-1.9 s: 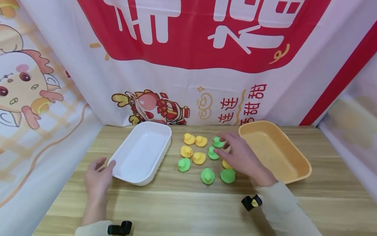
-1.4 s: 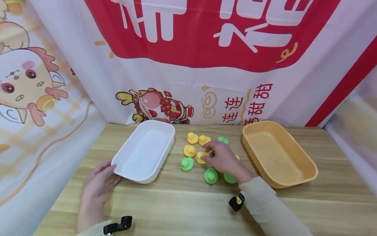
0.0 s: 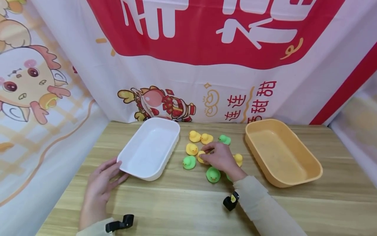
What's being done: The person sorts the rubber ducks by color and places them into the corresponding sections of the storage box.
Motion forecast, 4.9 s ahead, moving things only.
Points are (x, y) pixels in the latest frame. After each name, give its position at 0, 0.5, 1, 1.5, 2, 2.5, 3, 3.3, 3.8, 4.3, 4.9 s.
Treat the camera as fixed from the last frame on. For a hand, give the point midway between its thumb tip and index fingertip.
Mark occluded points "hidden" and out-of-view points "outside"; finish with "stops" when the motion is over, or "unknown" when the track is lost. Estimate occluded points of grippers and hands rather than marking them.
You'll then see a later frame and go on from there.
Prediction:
yellow rubber duck: (202, 157) (201, 157) (201, 157) (202, 158) (194, 152) (165, 154) (143, 160) (139, 163) (129, 166) stops
right hand: (198, 153) (198, 154) (199, 154) (199, 154) (190, 149) (162, 151) (140, 157) (134, 162) (125, 165) stops

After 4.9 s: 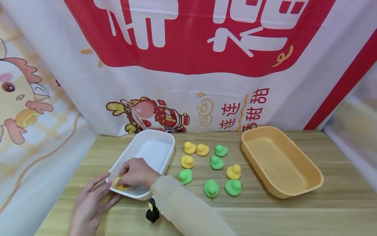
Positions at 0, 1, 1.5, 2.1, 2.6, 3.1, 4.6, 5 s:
yellow rubber duck: (234, 172) (234, 172) (234, 172) (234, 172) (235, 172) (232, 173) (212, 160) (203, 150)
right hand: (117, 182) (144, 159) (210, 157) (229, 163) (230, 166) (227, 170) (210, 154) (200, 145)

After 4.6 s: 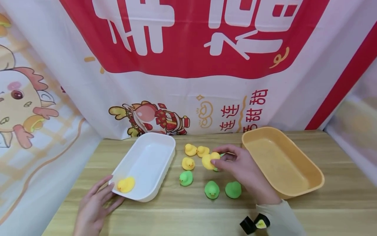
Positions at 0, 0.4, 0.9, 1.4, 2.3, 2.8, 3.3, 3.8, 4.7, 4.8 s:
yellow rubber duck: (211, 161) (201, 151) (170, 159) (145, 171) (140, 190) stops
right hand: (209, 156) (199, 147) (166, 155) (140, 169) (135, 189) (133, 185) (132, 182) (139, 162) (204, 153) (204, 152)

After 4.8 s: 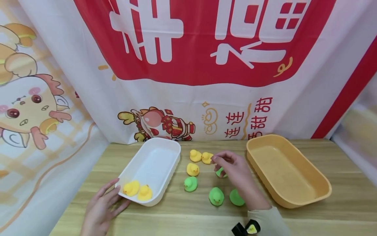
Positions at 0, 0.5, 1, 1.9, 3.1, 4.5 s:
yellow rubber duck: (193, 170) (193, 170) (193, 170) (193, 170) (191, 170) (203, 171)
right hand: (210, 156) (210, 157) (206, 159) (190, 161) (189, 169) (199, 168)

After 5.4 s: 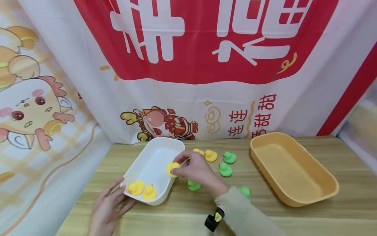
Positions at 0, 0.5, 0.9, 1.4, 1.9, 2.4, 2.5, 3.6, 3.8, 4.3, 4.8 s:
yellow rubber duck: (173, 169) (155, 169) (145, 173) (146, 173) stops
right hand: (170, 167) (151, 168) (142, 171) (141, 171) (142, 169) (143, 168) (144, 168) (143, 165) (140, 164) stops

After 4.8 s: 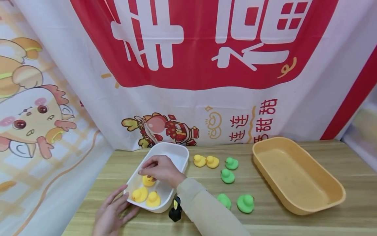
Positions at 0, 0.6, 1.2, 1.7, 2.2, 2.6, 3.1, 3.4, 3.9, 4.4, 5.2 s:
right hand: (138, 170) (146, 158) (196, 157) (207, 156) (206, 154) (205, 155) (205, 158) stops

